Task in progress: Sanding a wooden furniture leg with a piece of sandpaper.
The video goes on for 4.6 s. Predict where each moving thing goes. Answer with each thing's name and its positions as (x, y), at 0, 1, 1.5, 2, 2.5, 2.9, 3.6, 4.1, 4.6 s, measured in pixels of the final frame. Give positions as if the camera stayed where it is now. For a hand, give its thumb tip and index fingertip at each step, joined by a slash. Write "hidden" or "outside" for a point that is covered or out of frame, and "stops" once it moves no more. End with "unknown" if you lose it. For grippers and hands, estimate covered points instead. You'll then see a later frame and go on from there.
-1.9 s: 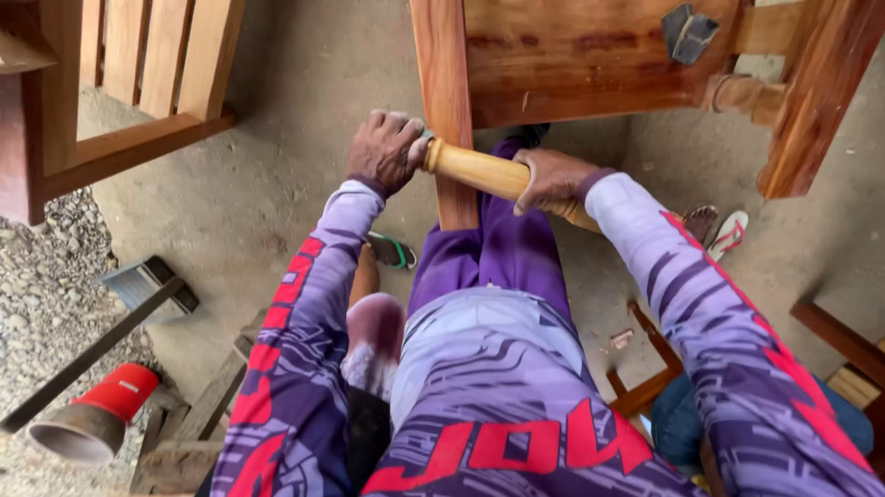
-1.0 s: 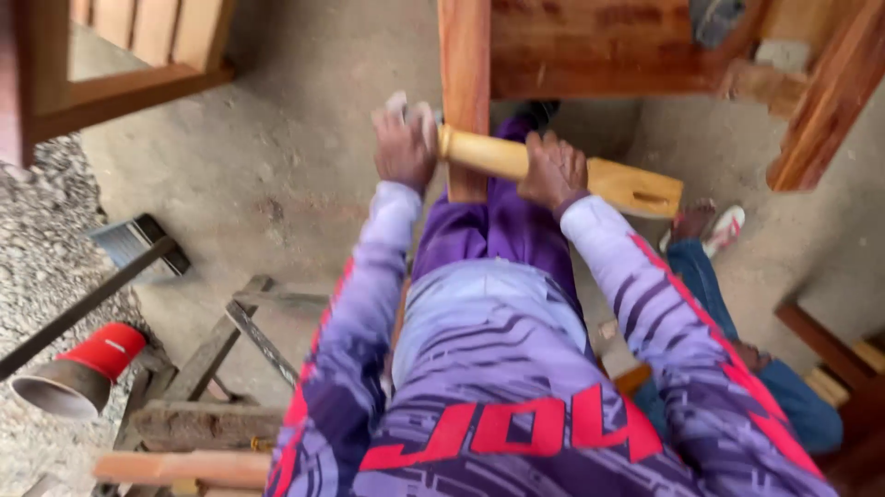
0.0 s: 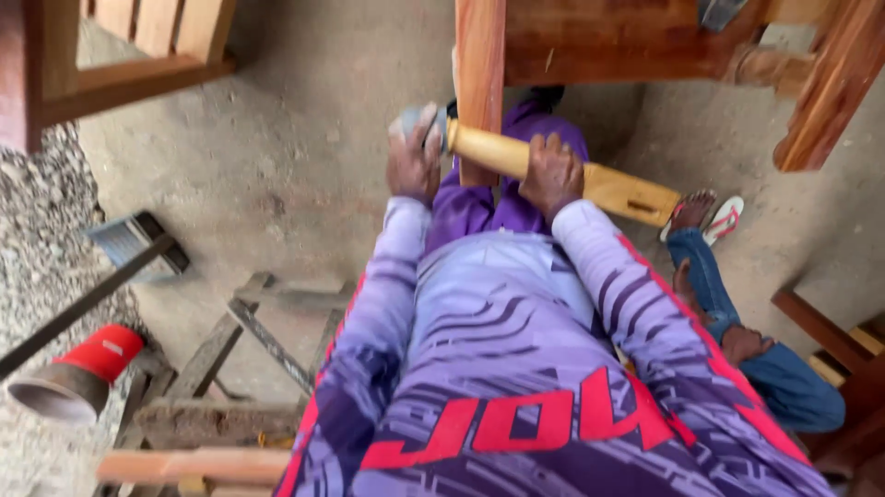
turned light wooden furniture leg: (539, 164) (537, 169) (537, 169) (531, 174) (536, 175) (531, 175) (534, 181) stops
folded gray piece of sandpaper: (422, 126) (421, 125) (418, 119) (421, 120) (420, 120) (430, 112) (432, 129) (435, 135) (432, 149)
left hand: (436, 132)/(431, 108) (427, 127)/(424, 113) (431, 115)/(432, 110) (422, 115)/(427, 112) (425, 129)/(425, 118) (430, 112)/(419, 96) (420, 125)/(420, 112) (425, 127)/(425, 116) (431, 147)/(427, 131)
right hand: (532, 175)/(537, 153) (527, 178)/(532, 157) (527, 181)/(532, 156) (525, 184)/(530, 163) (503, 188)/(519, 157) (505, 188)/(522, 161) (503, 188)/(519, 162) (502, 192)/(519, 165) (502, 199)/(520, 165)

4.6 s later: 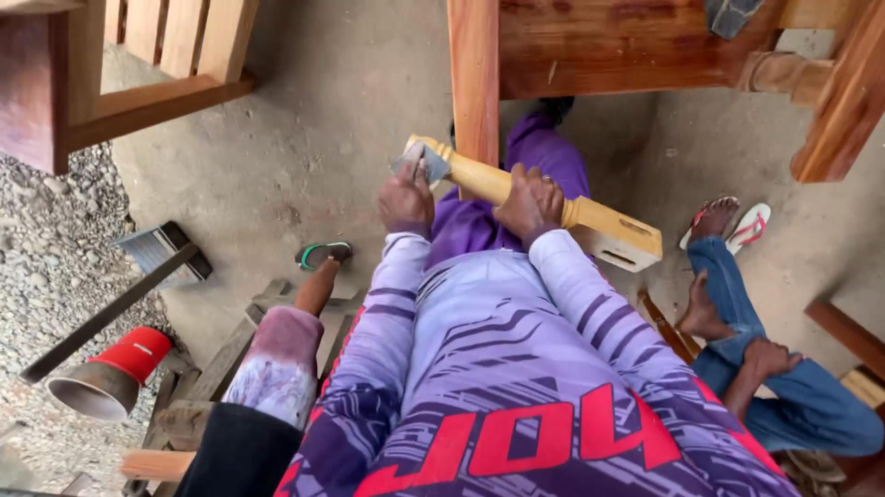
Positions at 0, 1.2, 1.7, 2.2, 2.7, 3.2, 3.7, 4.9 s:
folded gray piece of sandpaper: (426, 163) (429, 147) (428, 145) (426, 135) (428, 143) (432, 156) (435, 149) (422, 154)
left hand: (425, 161)/(421, 145) (432, 147)/(426, 130) (436, 149)/(429, 137) (428, 127)/(419, 128) (433, 140)/(423, 139) (439, 155)/(432, 146) (442, 149)/(437, 142) (430, 162)/(423, 146)

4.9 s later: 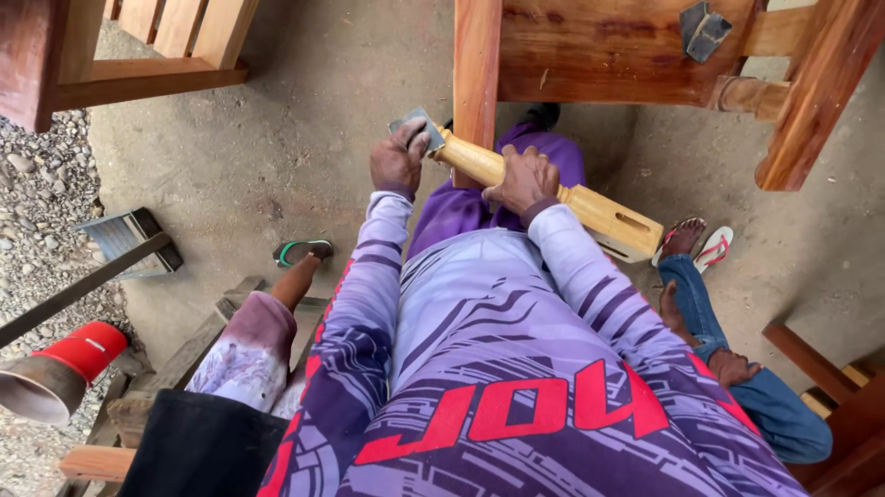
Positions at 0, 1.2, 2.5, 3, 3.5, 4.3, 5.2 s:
left hand: (426, 139)/(421, 124) (432, 128)/(425, 121) (428, 126)/(418, 113) (421, 124)/(411, 109) (421, 126)/(412, 112) (413, 118)/(416, 109) (421, 115)/(424, 107)
right hand: (484, 198)/(509, 162) (497, 183)/(508, 158) (494, 186)/(507, 162) (493, 181)/(508, 156) (487, 189)/(505, 160) (489, 190)/(508, 165) (494, 192)/(511, 163)

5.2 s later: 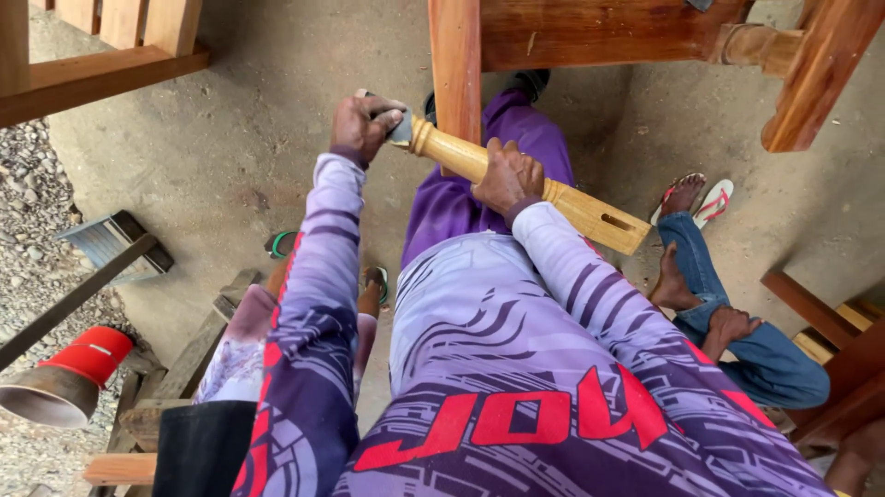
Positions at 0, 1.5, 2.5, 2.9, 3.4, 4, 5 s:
turned light wooden furniture leg: (512, 177) (509, 183) (525, 160) (526, 162) (520, 179) (641, 325) (604, 206)
folded gray piece of sandpaper: (394, 123) (387, 127) (417, 135) (423, 134) (433, 114) (588, 255) (512, 160)
left hand: (397, 110)/(400, 100) (395, 126)/(395, 117) (416, 131)/(410, 113) (426, 131)/(426, 117) (431, 103)/(426, 108) (588, 258)/(594, 249) (518, 162)/(518, 152)
right hand: (478, 185)/(494, 154) (469, 189)/(491, 159) (494, 176)/(505, 148) (489, 180)/(503, 149) (476, 182)/(496, 157) (605, 329)/(633, 312) (564, 219)/(584, 189)

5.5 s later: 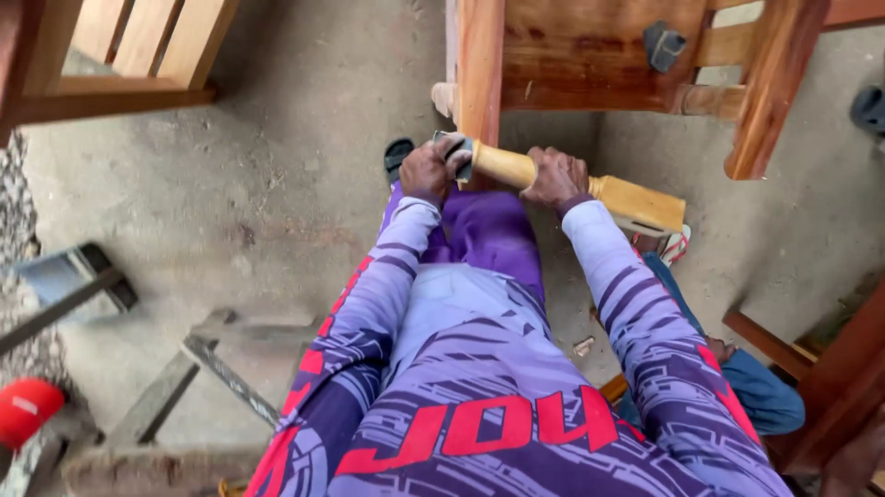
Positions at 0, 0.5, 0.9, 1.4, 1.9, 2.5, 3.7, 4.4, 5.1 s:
turned light wooden furniture leg: (556, 181) (541, 175) (534, 182) (531, 184) stops
folded gray piece of sandpaper: (455, 155) (442, 162) (451, 158) (448, 147) (439, 144) (440, 140) (431, 140) (431, 148) (429, 152)
left hand: (469, 147)/(459, 131) (452, 148)/(442, 145) (460, 154)/(455, 145) (456, 133)/(447, 131) (450, 140)/(444, 137) (447, 141)/(441, 139) (435, 134)/(431, 129) (438, 136)/(429, 132) (436, 139)/(426, 134)
right hand: (522, 192)/(532, 161) (514, 185)/(519, 160) (506, 191)/(517, 165) (507, 189)/(515, 165) (506, 192)/(514, 173) stops

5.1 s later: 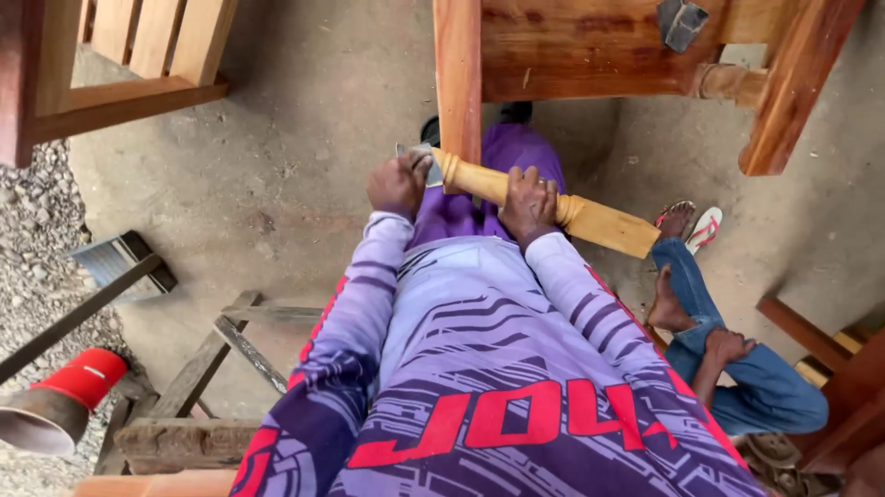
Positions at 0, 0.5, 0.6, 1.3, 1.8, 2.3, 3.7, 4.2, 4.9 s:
folded gray piece of sandpaper: (425, 164) (429, 158) (430, 165) (434, 160) (431, 172) (376, 167) (430, 150) (430, 154) (418, 147)
left hand: (430, 152)/(421, 146) (435, 154)/(426, 151) (440, 161)/(429, 156) (445, 151)/(431, 149) (442, 170)/(439, 161) (377, 156)/(376, 147) (439, 152)/(436, 143) (437, 150)/(437, 143) (419, 155)/(415, 148)
right hand: (509, 199)/(515, 182) (510, 198)/(514, 182) (508, 198)/(515, 180) (504, 204)/(511, 184) (479, 213)/(505, 174) (495, 210)/(506, 180) (493, 199)/(504, 178) stops

